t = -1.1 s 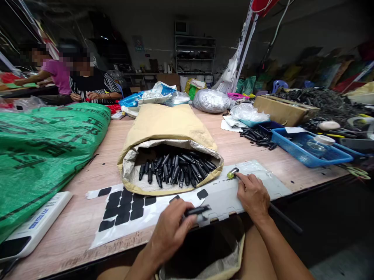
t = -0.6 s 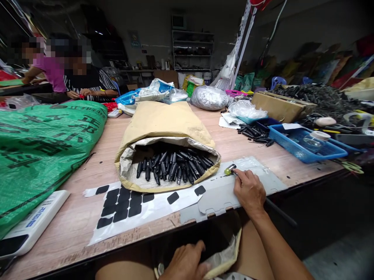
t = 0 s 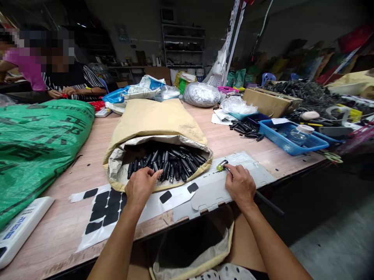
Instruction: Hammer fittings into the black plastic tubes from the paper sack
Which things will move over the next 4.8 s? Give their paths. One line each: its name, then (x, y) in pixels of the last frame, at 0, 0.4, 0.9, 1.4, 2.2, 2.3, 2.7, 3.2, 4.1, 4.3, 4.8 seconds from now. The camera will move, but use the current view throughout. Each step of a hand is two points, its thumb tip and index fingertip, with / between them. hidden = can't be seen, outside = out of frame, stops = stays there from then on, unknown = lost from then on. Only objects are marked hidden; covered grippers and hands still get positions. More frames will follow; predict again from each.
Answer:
small hammer with yellow-green tip and black handle: (248, 187) (247, 187) (248, 188) (217, 207) (231, 196) (242, 192) (245, 187) stops
black plastic tube: (156, 169) (162, 178) (177, 196) (176, 196) (175, 197) (176, 197) (176, 195) hidden hidden hidden hidden
black plastic tube: hidden hidden hidden hidden hidden hidden hidden hidden (151, 179) (174, 197) (176, 196)
left hand: (162, 170)/(155, 178) (164, 182)/(160, 182) (179, 197)/(178, 194) (179, 199)/(177, 196) (178, 198)/(177, 197) (178, 198)/(177, 197) (180, 195)/(179, 198) (199, 259)/(199, 245) (152, 188)/(147, 190) (171, 202)/(170, 201) (179, 199)/(178, 195)
right hand: (230, 172)/(226, 165) (230, 172)/(226, 166) (231, 173)/(227, 166) (199, 192)/(189, 185) (215, 183)/(208, 176) (225, 176)/(220, 170) (227, 172)/(223, 166) (227, 173)/(224, 166) (227, 172)/(224, 166) (227, 172)/(224, 166) (227, 171)/(222, 163)

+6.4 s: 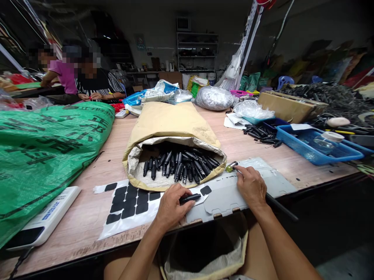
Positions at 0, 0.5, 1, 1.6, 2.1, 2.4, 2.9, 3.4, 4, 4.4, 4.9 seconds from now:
small hammer with yellow-green tip and black handle: (259, 191) (260, 192) (260, 192) (260, 192) (260, 191) (260, 191) (260, 191) (231, 214) (232, 219) (261, 198) (260, 196)
black plastic tube: hidden hidden hidden hidden hidden (177, 171) (190, 195) (189, 198) (187, 197) (189, 198) (214, 242)
left hand: (193, 200)/(192, 197) (189, 192)/(187, 203) (190, 194)/(189, 201) (208, 248)/(208, 242) (225, 263)/(228, 262) (181, 171)/(176, 171) (191, 198)/(192, 194) (191, 200)/(191, 197) (190, 200)/(191, 197) (192, 201)/(191, 197) (216, 247)/(217, 241)
right hand: (240, 173)/(236, 167) (240, 174)/(235, 167) (239, 174)/(236, 167) (239, 174)/(236, 167) (239, 174)/(236, 167) (239, 174)/(236, 167) (239, 174)/(236, 168) (209, 197)/(199, 190) (212, 199)/(203, 193) (240, 178)/(235, 173) (238, 178)/(235, 172)

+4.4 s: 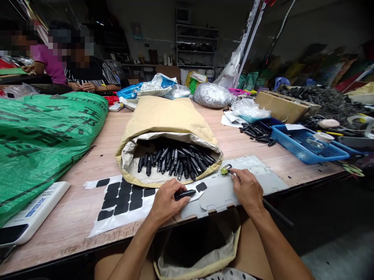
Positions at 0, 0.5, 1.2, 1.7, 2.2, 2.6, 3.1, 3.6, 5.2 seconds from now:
small hammer with yellow-green tip and black handle: (255, 194) (254, 193) (254, 192) (254, 192) (254, 193) (254, 194) (242, 201) (228, 215) (256, 194)
black plastic tube: (185, 194) (209, 238) hidden hidden hidden hidden hidden hidden hidden
black plastic tube: hidden hidden hidden hidden (200, 162) (189, 189) (188, 192) (187, 193) hidden
left hand: (187, 197)/(187, 193) (210, 242)/(211, 236) (206, 175)/(210, 172) (198, 167)/(205, 166) (200, 164)/(201, 163) (192, 191)/(191, 189) (190, 195)/(190, 191) (189, 195)/(190, 193) (200, 248)/(199, 238)
right hand: (235, 175)/(231, 170) (233, 175)/(231, 169) (233, 175)/(231, 169) (233, 175)/(231, 169) (233, 175)/(231, 169) (233, 175)/(231, 169) (227, 181)/(221, 174) (207, 197)/(198, 187) (236, 175)/(233, 169)

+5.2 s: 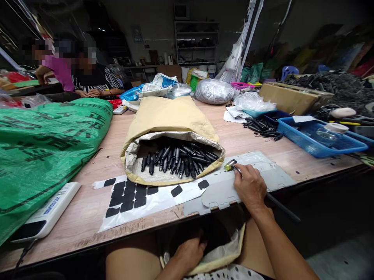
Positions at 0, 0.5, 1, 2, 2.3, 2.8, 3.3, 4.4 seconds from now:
small hammer with yellow-green tip and black handle: (260, 191) (261, 191) (260, 191) (260, 190) (235, 200) (229, 208) (259, 188) (258, 185)
black plastic tube: (144, 164) (144, 164) (145, 161) (187, 189) stops
left hand: (205, 244)/(204, 234) (196, 210)/(198, 220) (147, 163)/(144, 166) (190, 192)/(190, 188) (189, 192)/(190, 189) (189, 192)/(190, 189) (190, 193)/(189, 189) (191, 189)/(190, 189)
right hand: (238, 171)/(236, 165) (238, 171)/(236, 165) (238, 171)/(236, 165) (239, 171)/(236, 165) (217, 182)/(211, 174) (206, 190)/(198, 182) (238, 168)/(235, 163) (237, 167)/(235, 162)

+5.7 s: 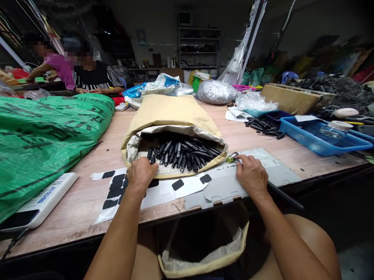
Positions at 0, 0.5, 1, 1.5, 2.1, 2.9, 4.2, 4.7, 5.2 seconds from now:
small hammer with yellow-green tip and black handle: (262, 181) (262, 180) (237, 199) (229, 197) (267, 176) (266, 176) (265, 174) (229, 197) (231, 200)
black plastic tube: (153, 159) (190, 179) (189, 181) (189, 180) (190, 181) hidden hidden hidden hidden
black plastic tube: (150, 153) (150, 153) (150, 153) (150, 153) (150, 153) (150, 153) (191, 180) stops
left hand: (155, 164)/(151, 167) (189, 183)/(189, 180) (190, 184)/(190, 180) (189, 184)/(190, 179) (190, 184)/(189, 180) (212, 250)/(216, 241) (191, 183)/(191, 179) stops
right hand: (240, 162)/(237, 158) (239, 162)/(237, 158) (218, 177)/(210, 170) (205, 179)/(197, 171) (246, 157)/(243, 153) (243, 158)/(243, 154) (245, 158)/(243, 154) (204, 178)/(196, 171) (205, 178)/(198, 174)

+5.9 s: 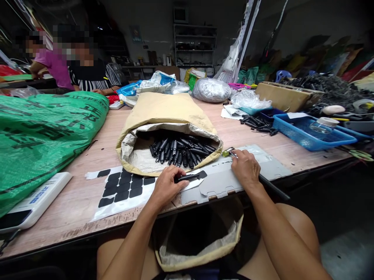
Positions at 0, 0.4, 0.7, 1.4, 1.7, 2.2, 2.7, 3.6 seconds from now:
small hammer with yellow-green tip and black handle: (254, 173) (254, 174) (254, 173) (254, 173) (253, 173) (253, 173) (256, 170) (229, 193)
black plastic tube: (186, 178) (215, 233) hidden hidden hidden hidden hidden hidden
black plastic tube: hidden hidden hidden hidden (163, 144) (187, 174) (186, 177) (186, 176)
left hand: (186, 180)/(185, 176) (212, 237)/(213, 234) (199, 242)/(198, 233) (173, 144)/(170, 140) (167, 143)/(162, 145) (189, 177)/(188, 175) (187, 180)/(186, 177) (185, 181)/(185, 177)
right hand: (235, 156)/(232, 152) (234, 157)/(233, 153) (234, 156)/(233, 153) (234, 156)/(233, 153) (234, 157)/(233, 153) (234, 157)/(233, 152) (236, 153)/(232, 147) (206, 172)/(200, 166)

